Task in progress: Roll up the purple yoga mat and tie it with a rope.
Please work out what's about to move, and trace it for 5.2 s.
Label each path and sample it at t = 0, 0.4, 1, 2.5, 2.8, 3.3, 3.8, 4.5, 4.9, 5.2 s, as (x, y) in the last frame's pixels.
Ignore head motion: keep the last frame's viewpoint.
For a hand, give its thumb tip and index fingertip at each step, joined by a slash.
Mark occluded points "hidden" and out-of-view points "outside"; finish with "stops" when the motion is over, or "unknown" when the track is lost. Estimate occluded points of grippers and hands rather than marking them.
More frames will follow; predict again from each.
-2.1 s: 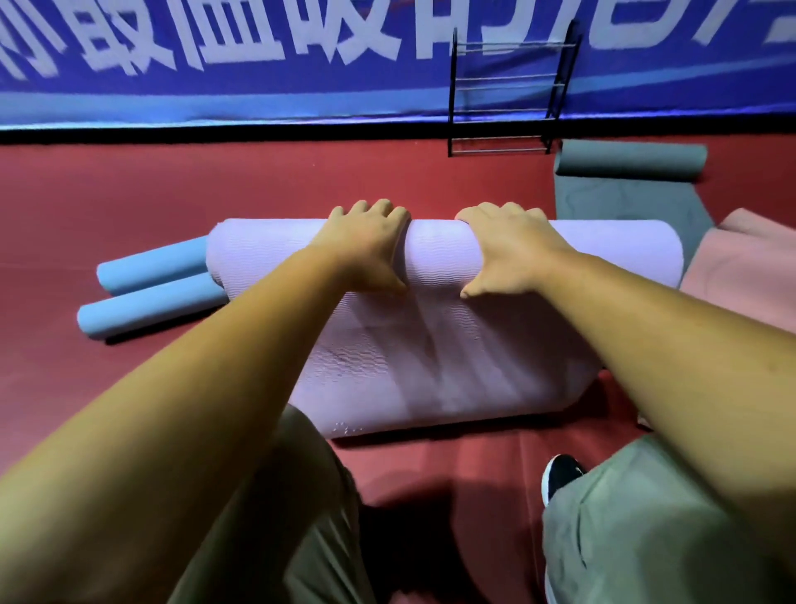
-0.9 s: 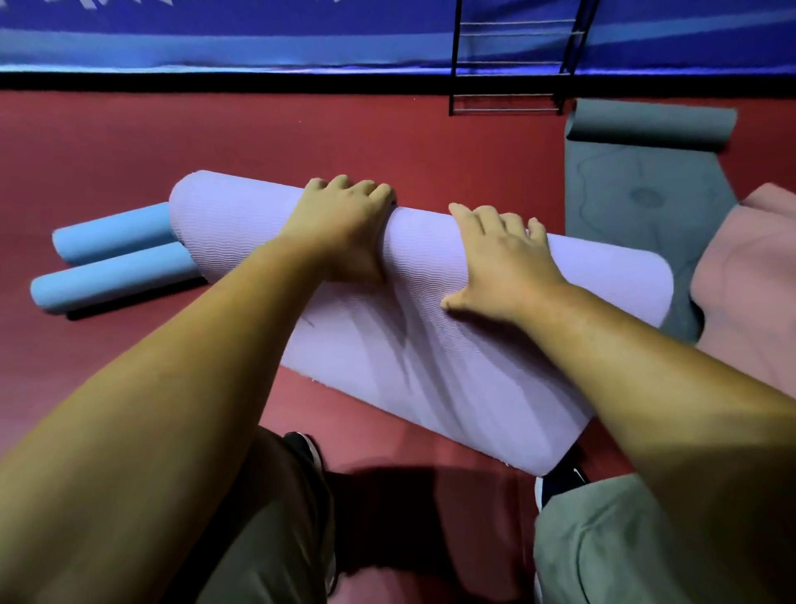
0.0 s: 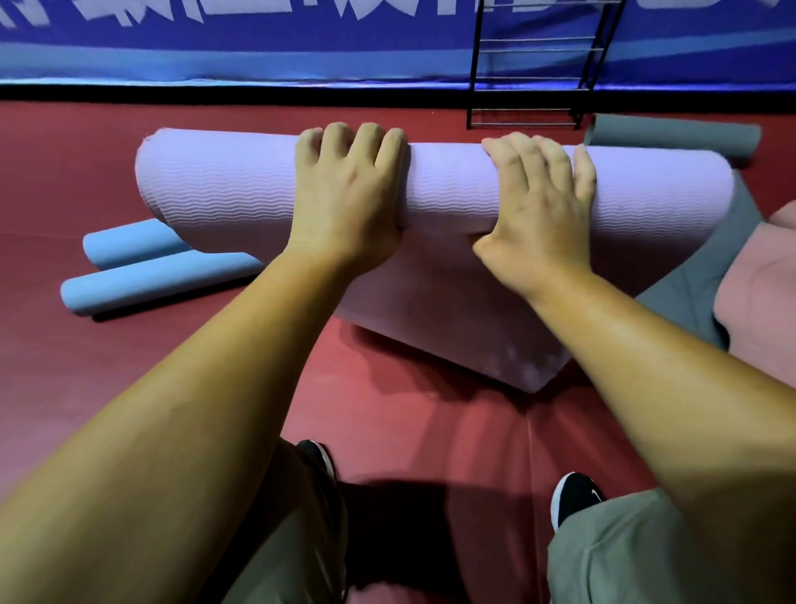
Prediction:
purple yoga mat: (438, 224) (435, 258) (440, 310) (444, 343) (448, 347) (443, 351) (448, 356) (447, 347) (443, 353) (432, 354)
left hand: (383, 214)/(386, 148) (398, 268)/(391, 208) (408, 314)/(409, 239) (429, 349)/(414, 287) (426, 365)/(422, 278) (429, 348)/(419, 292) (435, 361)/(426, 289) (432, 370)/(430, 277) (427, 346)/(413, 300) (422, 352)/(413, 311)
right hand: (491, 231)/(496, 140) (455, 289)/(475, 184) (455, 324)/(466, 251) (453, 355)/(461, 287) (455, 350)/(462, 295) (452, 365)/(464, 298) (460, 354)/(464, 299) (464, 350)/(466, 297) (450, 370)/(445, 270) (444, 371)/(448, 301)

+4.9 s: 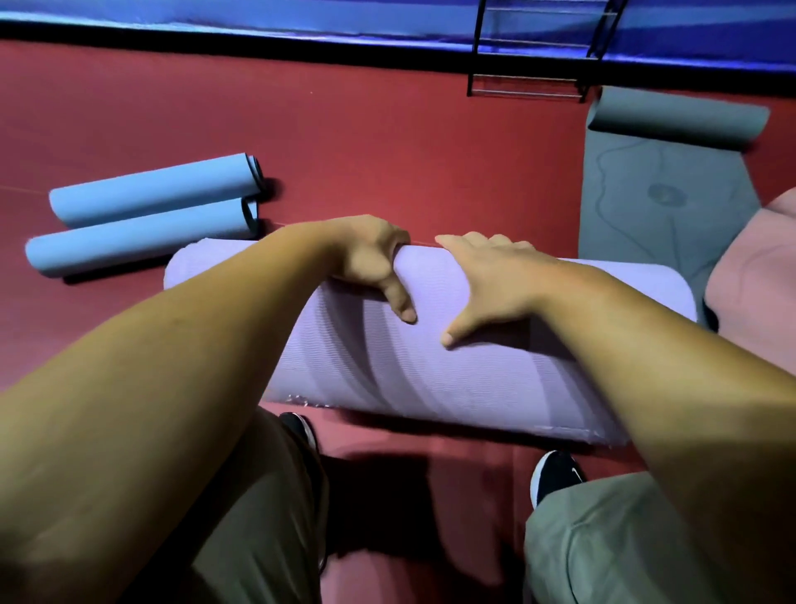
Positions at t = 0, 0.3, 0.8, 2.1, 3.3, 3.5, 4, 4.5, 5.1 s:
purple yoga mat: (430, 330) (419, 331) (421, 335) (420, 335) (419, 329) (423, 325) (427, 330) (419, 329) (414, 329)
left hand: (414, 322)/(401, 272) (408, 328)/(401, 284) (404, 348)/(402, 267) (400, 336)/(399, 282) (395, 339)/(400, 286) (389, 328)/(396, 290) (406, 352)/(426, 275) (396, 356)/(412, 286) (383, 340)/(398, 299)
right hand: (437, 348)/(437, 241) (431, 348)/(439, 275) (433, 329)/(442, 292) (436, 346)/(428, 271) (438, 349)/(434, 287) (436, 367)/(432, 255) (443, 346)/(448, 303) (437, 335)/(440, 310) (425, 362)/(433, 296)

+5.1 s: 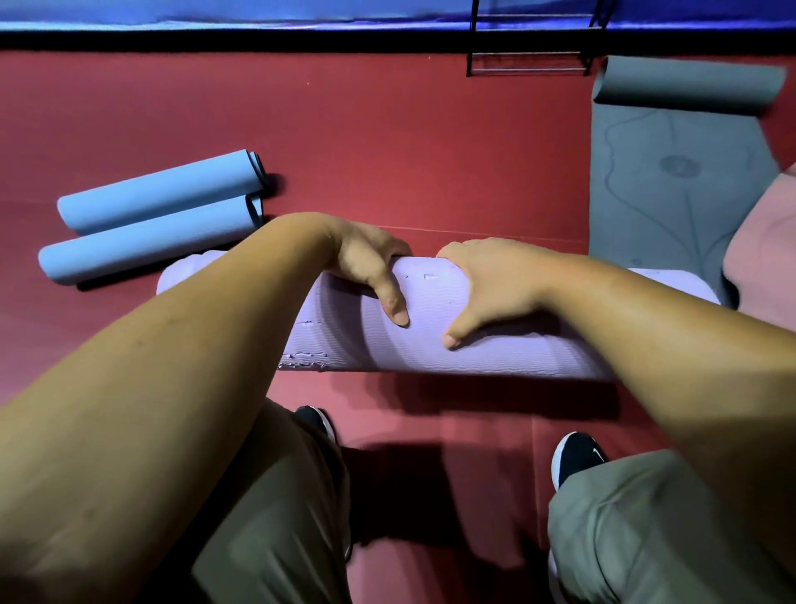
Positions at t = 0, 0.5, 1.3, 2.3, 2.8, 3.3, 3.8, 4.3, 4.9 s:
purple yoga mat: (430, 315) (432, 318) (489, 140) (474, 145) (456, 157) (457, 191) (460, 220) (467, 254) (471, 258)
left hand: (400, 328)/(412, 286) (414, 357)/(410, 274) (480, 183)/(459, 183) (419, 105)/(468, 138) (403, 67)/(439, 127) (409, 188)/(433, 183) (414, 17)/(442, 58) (424, 139)/(447, 121) (448, 161)/(451, 146)
right hand: (444, 348)/(448, 282) (450, 334)/(453, 298) (511, 127)/(541, 178) (495, 137)/(494, 154) (446, 200)/(503, 178) (523, 134)/(488, 170) (521, 40)/(473, 100) (521, 118)/(491, 149) (520, 101)/(493, 141)

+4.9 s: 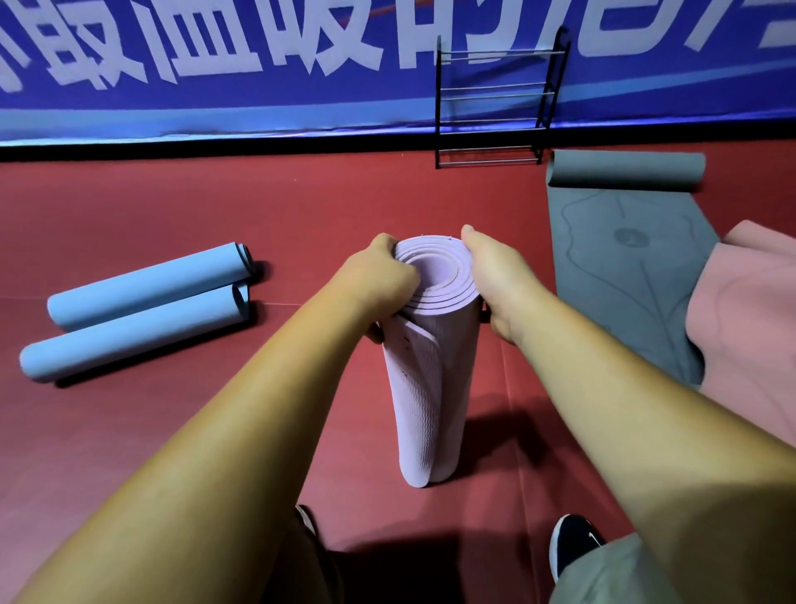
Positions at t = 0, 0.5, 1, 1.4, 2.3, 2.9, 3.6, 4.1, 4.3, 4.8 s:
purple yoga mat: (430, 355) (406, 326) (411, 327) (417, 325) (248, 390) (170, 580) outside (180, 601) (178, 597) (130, 541)
left hand: (401, 275)/(404, 259) (409, 286)/(418, 242) (397, 297)/(372, 274) (403, 303)/(382, 301) (120, 413)/(120, 394) outside outside outside outside outside
right hand: (456, 225)/(442, 250) (426, 298)/(421, 271) (423, 293)/(456, 278) (424, 294)/(443, 283) (142, 402)/(160, 377) outside outside outside outside outside

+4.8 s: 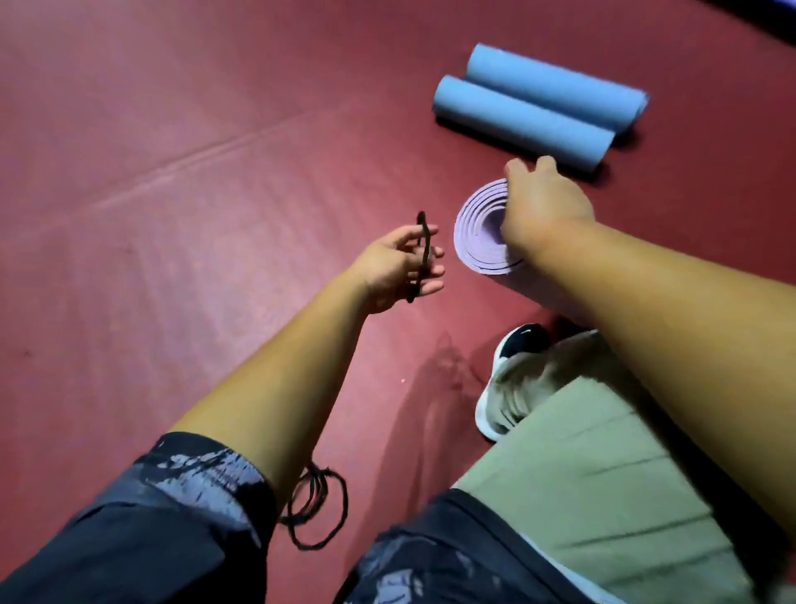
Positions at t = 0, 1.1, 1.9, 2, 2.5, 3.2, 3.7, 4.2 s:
purple yoga mat: (522, 255) outside outside outside outside outside outside outside
black rope loop: (420, 257) outside outside outside outside outside outside outside
left hand: (428, 268)/(438, 241) outside outside outside (762, 324)/(794, 334) (771, 348)/(795, 342) (755, 351)/(776, 322) outside
right hand: (520, 220)/(519, 182) outside outside outside outside outside outside outside

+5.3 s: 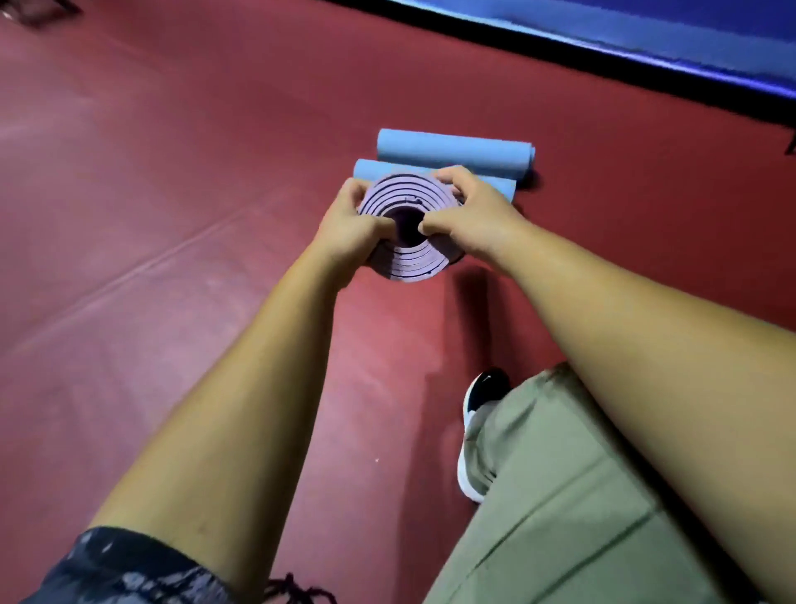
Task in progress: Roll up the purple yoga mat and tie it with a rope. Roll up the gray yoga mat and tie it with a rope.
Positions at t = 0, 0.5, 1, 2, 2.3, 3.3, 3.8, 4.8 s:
purple yoga mat: (409, 229) (348, 340) (410, 295) stops
left hand: (397, 239)/(385, 205) (306, 447)/(311, 416) (331, 391)/(337, 388) outside outside outside (782, 396)/(765, 394) (655, 368)/(641, 331)
right hand: (420, 228)/(423, 186) (333, 400)/(324, 366) (374, 351)/(372, 351) outside outside outside outside outside

